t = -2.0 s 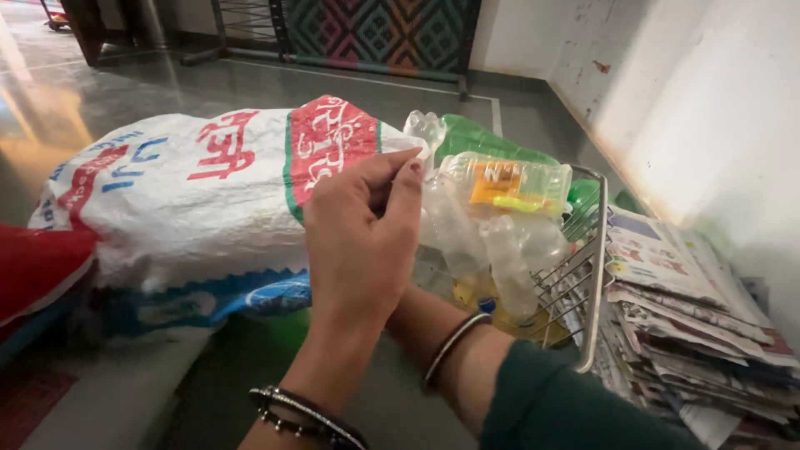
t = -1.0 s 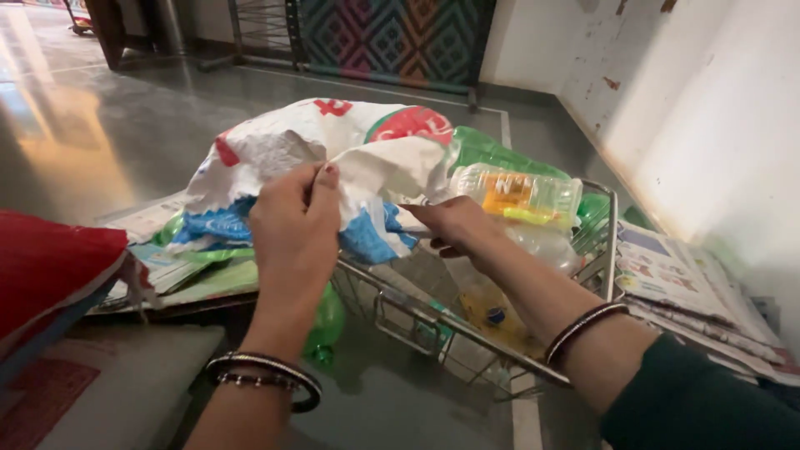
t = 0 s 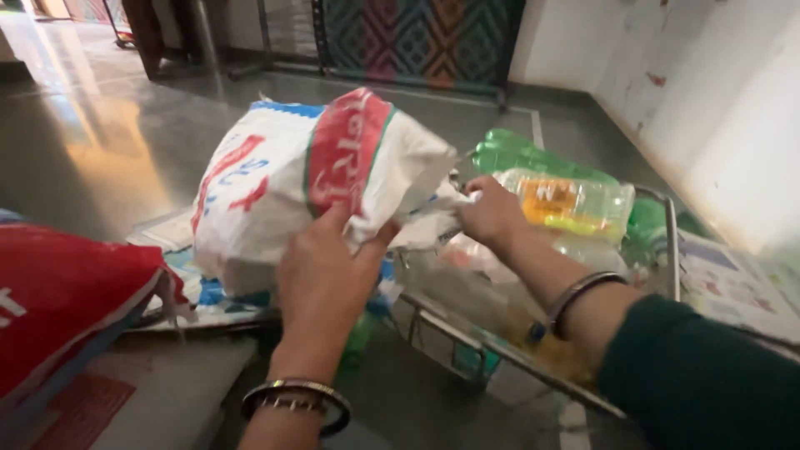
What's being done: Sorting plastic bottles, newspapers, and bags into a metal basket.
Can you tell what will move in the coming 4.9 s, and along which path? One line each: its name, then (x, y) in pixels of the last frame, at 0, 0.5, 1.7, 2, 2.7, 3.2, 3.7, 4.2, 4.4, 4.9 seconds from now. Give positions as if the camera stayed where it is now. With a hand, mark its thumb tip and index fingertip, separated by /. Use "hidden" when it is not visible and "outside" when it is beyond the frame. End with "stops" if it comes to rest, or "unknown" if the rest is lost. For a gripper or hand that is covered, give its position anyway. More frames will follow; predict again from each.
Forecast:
white printed suji sack: (312, 194) (322, 195) (327, 197) (325, 199) (300, 218) (307, 232) (307, 233) (309, 236) (310, 235) (317, 233)
clear bottle with torn orange label: hidden (488, 263) (554, 211) (537, 235) hidden hidden hidden hidden hidden hidden
clear bottle with blue cap: (531, 327) (531, 327) (531, 327) (531, 327) hidden hidden hidden (499, 315) (504, 306) (518, 258)
left hand: (388, 224)/(348, 225) (463, 280)/(429, 223) (422, 195)/(424, 214) (407, 179)/(395, 153) (442, 209)/(442, 221) (465, 274)/(459, 268) (461, 275)/(457, 272) (461, 278)/(456, 272) (462, 279)/(457, 272) (463, 244)/(457, 235)
right hand: (454, 204)/(461, 193) (496, 307)/(503, 251) (687, 230)/(612, 238) (646, 237)/(580, 242) (400, 204)/(378, 220) (476, 317)/(474, 306) (486, 337)/(472, 283) (482, 309)/(506, 291) (482, 329)/(500, 286) (517, 275)/(536, 254)

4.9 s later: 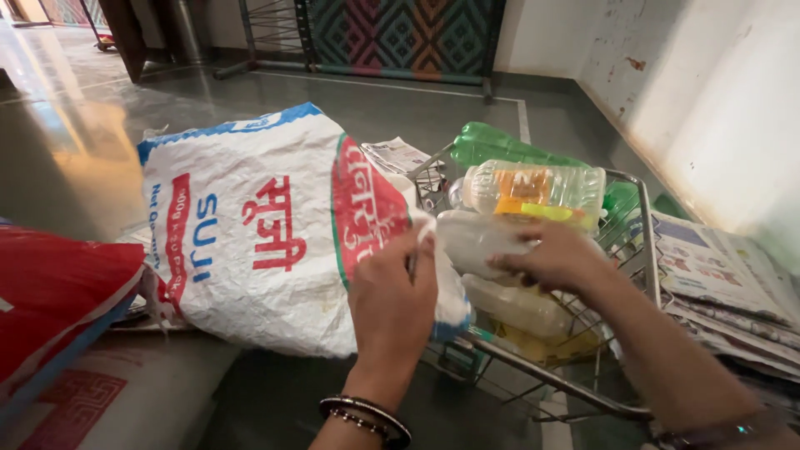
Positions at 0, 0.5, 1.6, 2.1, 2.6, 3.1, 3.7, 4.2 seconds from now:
white printed suji sack: (278, 229) (242, 207) (213, 216) (203, 234) (222, 229) (234, 238) (250, 243) (223, 243)
clear bottle with blue cap: (488, 246) (464, 216) hidden hidden hidden (370, 230) (349, 264) (334, 273)
left hand: (426, 234)/(423, 225) (375, 168)/(368, 138) (369, 162)/(370, 138) (393, 191)/(383, 203) (331, 243)/(340, 166) (353, 255)/(363, 239) (323, 281)/(336, 262) (313, 269)/(316, 243)
right hand: (492, 264)/(512, 242) (521, 205)/(512, 232) (372, 169)/(358, 190) (334, 219)/(326, 204) (376, 249)/(369, 201) (411, 231)/(407, 201) (423, 216)/(409, 182) (338, 258)/(311, 227)

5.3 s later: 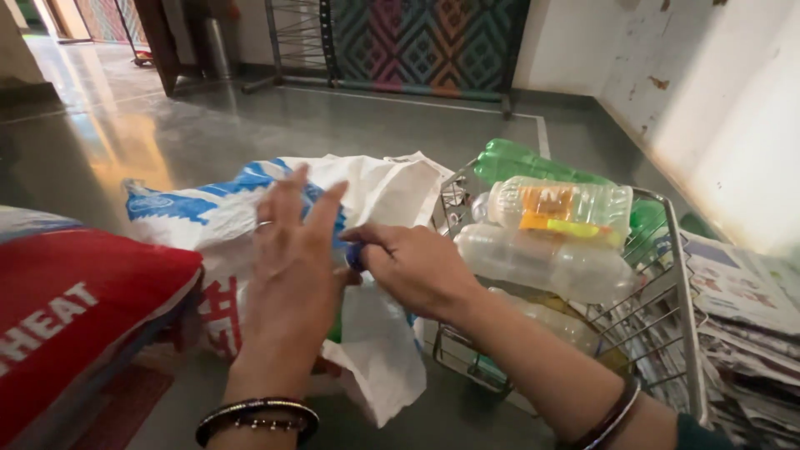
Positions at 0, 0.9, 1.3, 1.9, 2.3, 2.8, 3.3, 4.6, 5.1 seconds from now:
white printed suji sack: (269, 256) (275, 258) (277, 258) (280, 292) (284, 283) (281, 293) (283, 294) (250, 239) (215, 253)
clear bottle with teal label: (490, 365) (490, 365) (490, 365) (490, 365) (497, 345) (481, 364) (492, 305) hidden (331, 320)
metal wire basket: (556, 294) (556, 294) (556, 294) (556, 294) (556, 294) (538, 294) (550, 295) stops
left hand: (349, 273)/(338, 179) (315, 247)/(333, 257) (340, 275)/(285, 219) (371, 304)/(370, 255) (393, 310)/(387, 261) (384, 333)/(360, 267) (387, 316)/(360, 250) (309, 228)/(278, 177) (299, 245)/(309, 189)
right hand: (368, 251)/(350, 231) (371, 265)/(368, 258) (414, 280)/(385, 260) (450, 322)/(452, 264) (434, 338)/(414, 295) (461, 364)/(453, 313) (460, 318)/(469, 247) (464, 292)/(435, 243) (288, 231)/(268, 233)

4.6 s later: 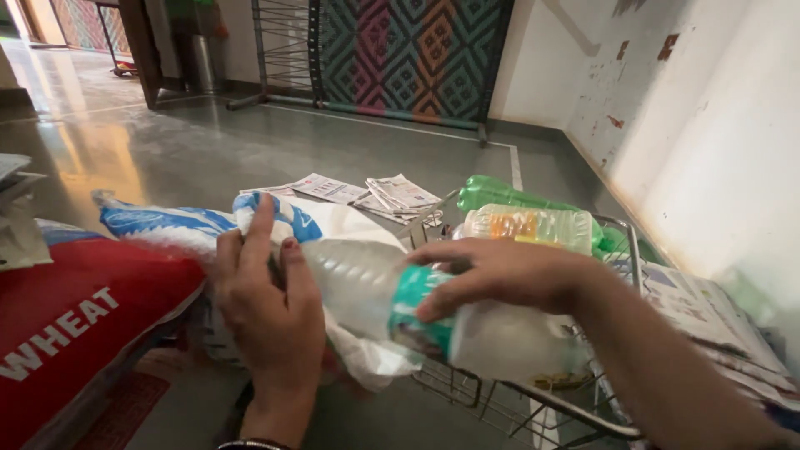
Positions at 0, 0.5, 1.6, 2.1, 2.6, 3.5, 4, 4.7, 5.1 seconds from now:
white printed suji sack: (238, 256) (206, 268) (266, 304) (266, 299) (273, 297) (276, 299) (231, 280) (229, 259) (265, 277)
clear bottle with teal label: (431, 312) (347, 329) hidden hidden hidden hidden hidden hidden hidden
small clear bottle: (502, 332) (502, 332) (502, 332) (502, 332) (509, 330) (468, 309) (395, 228) hidden hidden
left hand: (293, 248)/(267, 200) (284, 262)/(296, 212) (390, 311)/(366, 283) (394, 323)/(356, 266) (397, 326)/(358, 266) (394, 327)/(355, 270) (312, 243)/(279, 191) (298, 246)/(319, 214) (342, 263)/(352, 243)
right hand: (434, 308)/(410, 264) (271, 251)/(252, 253) (402, 316)/(407, 274) (427, 358)/(408, 322) (443, 360)/(448, 299) (432, 322)/(444, 295) (468, 208)/(472, 210) (279, 279)/(275, 261) (359, 246)/(361, 239)

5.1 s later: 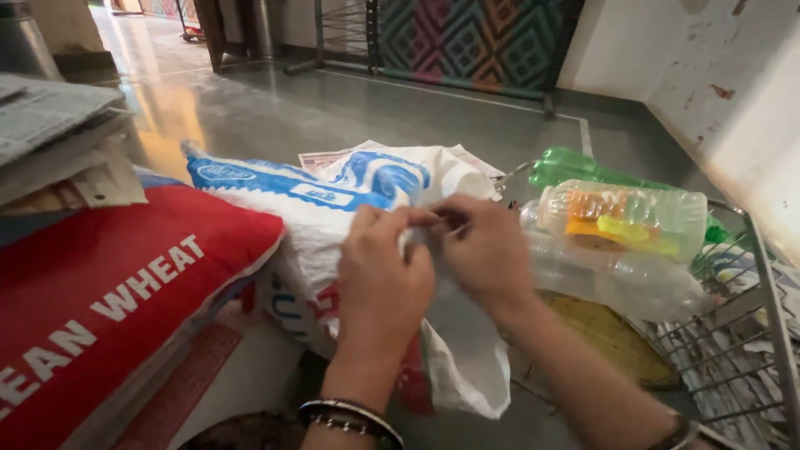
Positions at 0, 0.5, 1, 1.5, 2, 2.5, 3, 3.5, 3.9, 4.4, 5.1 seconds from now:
white printed suji sack: (325, 250) (339, 259) (340, 246) (335, 256) (337, 255) (343, 251) (361, 255) stops
large clear bottle: (612, 278) (595, 270) (602, 261) (601, 278) (589, 300) (601, 331) (616, 335) stops
metal wire basket: (619, 319) (619, 319) (619, 319) (619, 319) (619, 319) (624, 303) (655, 309) (657, 305) (655, 303) (655, 306) (648, 306)
left hand: (415, 243)/(427, 219) (466, 287)/(442, 264) (473, 294)/(445, 259) (472, 302)/(443, 258) (468, 299)/(444, 260) (477, 305)/(450, 261) (476, 328)/(450, 284) stops
right hand: (430, 222)/(432, 214) (478, 268)/(494, 228) (524, 280)/(537, 226) (512, 305)/(535, 246) (533, 338)/(528, 265) (554, 379)/(533, 303) (550, 402)/(528, 312) (546, 405)/(533, 313) stops

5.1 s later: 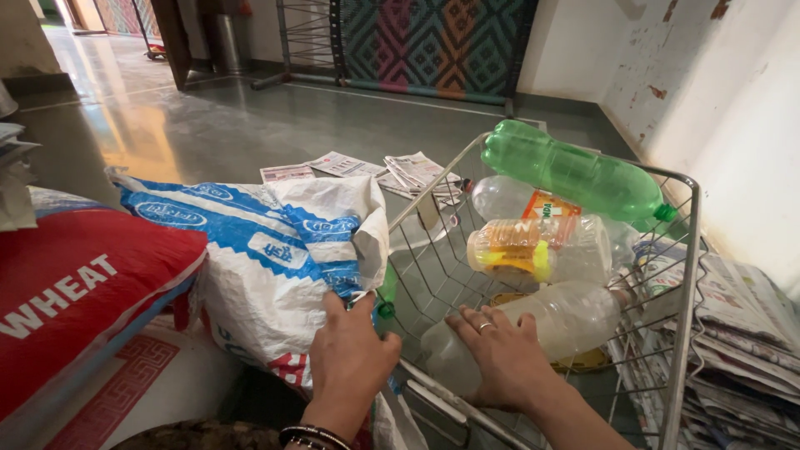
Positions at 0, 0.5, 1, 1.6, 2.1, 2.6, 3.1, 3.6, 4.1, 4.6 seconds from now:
white printed suji sack: (278, 269) (280, 270) (275, 270) (275, 275) (239, 272) (169, 259) (142, 246) (169, 259) (190, 249) (211, 289)
large clear bottle: (525, 335) (524, 334) (524, 335) (508, 326) (514, 215) (336, 236) (301, 229) (298, 259) (321, 316) (272, 290)
metal wire basket: (538, 300) (536, 302) (535, 305) (500, 315) stops
left hand: (388, 335)/(369, 294) (389, 334)/(371, 292) (389, 332)/(371, 296) (403, 316)/(373, 272) (341, 272)/(307, 210) (264, 242)/(246, 169) (232, 218)/(166, 174) (190, 185)/(220, 218) (305, 230)/(314, 233) (196, 248)/(187, 209)
right hand: (465, 403)/(454, 317) (466, 404)/(455, 316) (455, 389)/(428, 320) (470, 362)/(447, 289) (572, 211)/(639, 179) (360, 258)/(399, 224) (283, 275)/(364, 204) (320, 325)/(370, 236) (296, 371)/(336, 260) (307, 380)/(328, 258)

